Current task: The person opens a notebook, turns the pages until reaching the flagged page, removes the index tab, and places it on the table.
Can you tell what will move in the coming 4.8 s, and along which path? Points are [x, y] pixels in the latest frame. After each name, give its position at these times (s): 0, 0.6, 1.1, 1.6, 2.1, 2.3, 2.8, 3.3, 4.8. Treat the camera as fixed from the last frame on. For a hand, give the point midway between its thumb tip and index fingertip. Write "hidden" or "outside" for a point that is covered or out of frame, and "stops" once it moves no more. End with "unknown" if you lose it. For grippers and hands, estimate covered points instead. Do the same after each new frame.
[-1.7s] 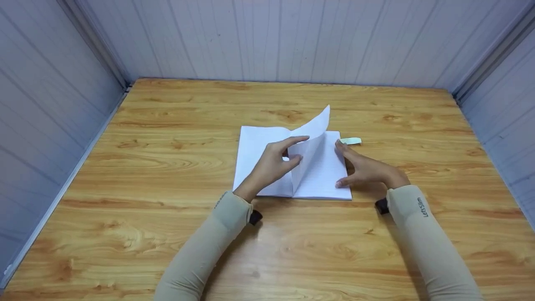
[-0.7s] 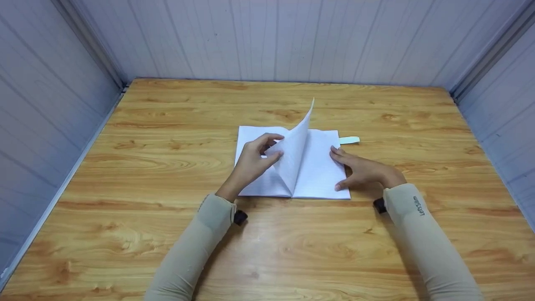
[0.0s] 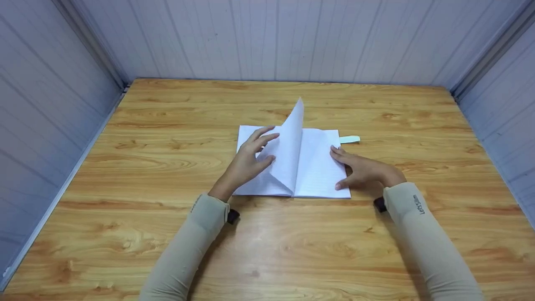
white lined notebook page: [287, 149] [276, 150] [271, 156] [264, 162] stops
left hand: [274, 145] [267, 153] [261, 165] [252, 173] stops

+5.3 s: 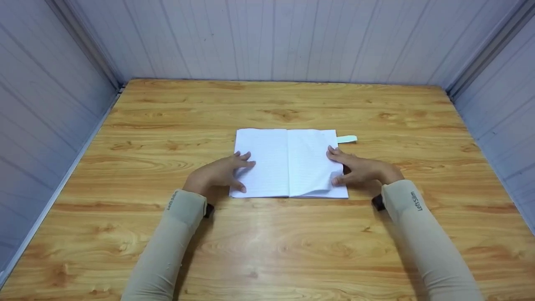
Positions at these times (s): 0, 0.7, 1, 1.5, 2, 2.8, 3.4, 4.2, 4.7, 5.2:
white lined notebook page: [314, 161] [314, 161] [314, 161] [314, 161] [314, 160] [315, 160] [315, 157] [307, 144] [287, 149] [280, 151]
left hand: [248, 175] [259, 167] [280, 164] [305, 172] [317, 180] [319, 182] [314, 174] [299, 149] [278, 143] [266, 144]

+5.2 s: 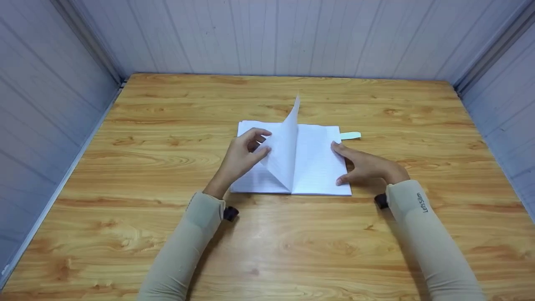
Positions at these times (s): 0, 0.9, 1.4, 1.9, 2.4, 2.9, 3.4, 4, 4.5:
white lined notebook page: [283, 148] [268, 153] [265, 157] stops
left hand: [268, 140] [258, 144] [254, 165] [248, 170] stops

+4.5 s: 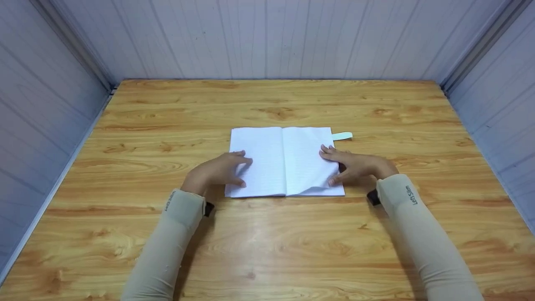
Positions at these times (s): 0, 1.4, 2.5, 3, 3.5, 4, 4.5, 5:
white lined notebook page: hidden [310, 159] [310, 158] [312, 150] [306, 146] [293, 147] [284, 149] [278, 150]
left hand: [246, 171] [313, 178] [312, 176] [311, 164] [299, 151] [284, 142] [274, 142] [268, 142]

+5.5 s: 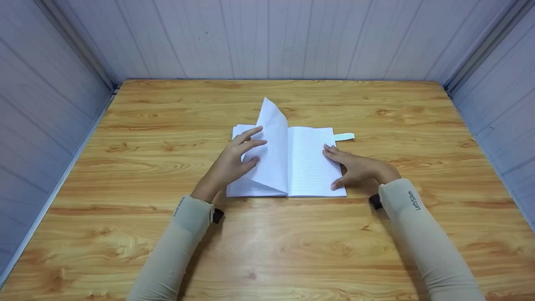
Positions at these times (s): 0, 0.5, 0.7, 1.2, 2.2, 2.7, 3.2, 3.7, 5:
white lined notebook page: [268, 150] [262, 158] [261, 160] stops
left hand: [260, 149] [250, 167] [247, 173] [243, 176] [243, 176] [243, 175] [247, 170] [269, 158] [317, 177]

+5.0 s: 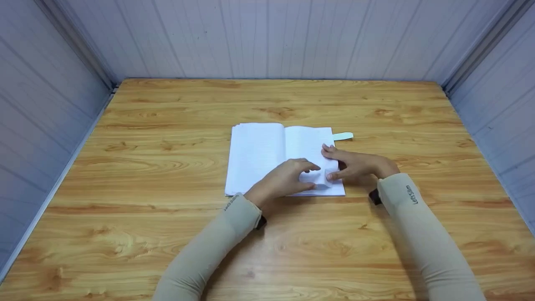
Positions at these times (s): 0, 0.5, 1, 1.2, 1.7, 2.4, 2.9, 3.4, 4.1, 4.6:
white lined notebook page: [311, 157] [311, 157] [311, 156] [312, 155] [312, 148] [299, 144] [291, 148] [285, 150] [274, 151] [264, 158]
left hand: [316, 176] [316, 179] [313, 176] [312, 174] [310, 161] [289, 144] [277, 144] [270, 143] [261, 161] [251, 171]

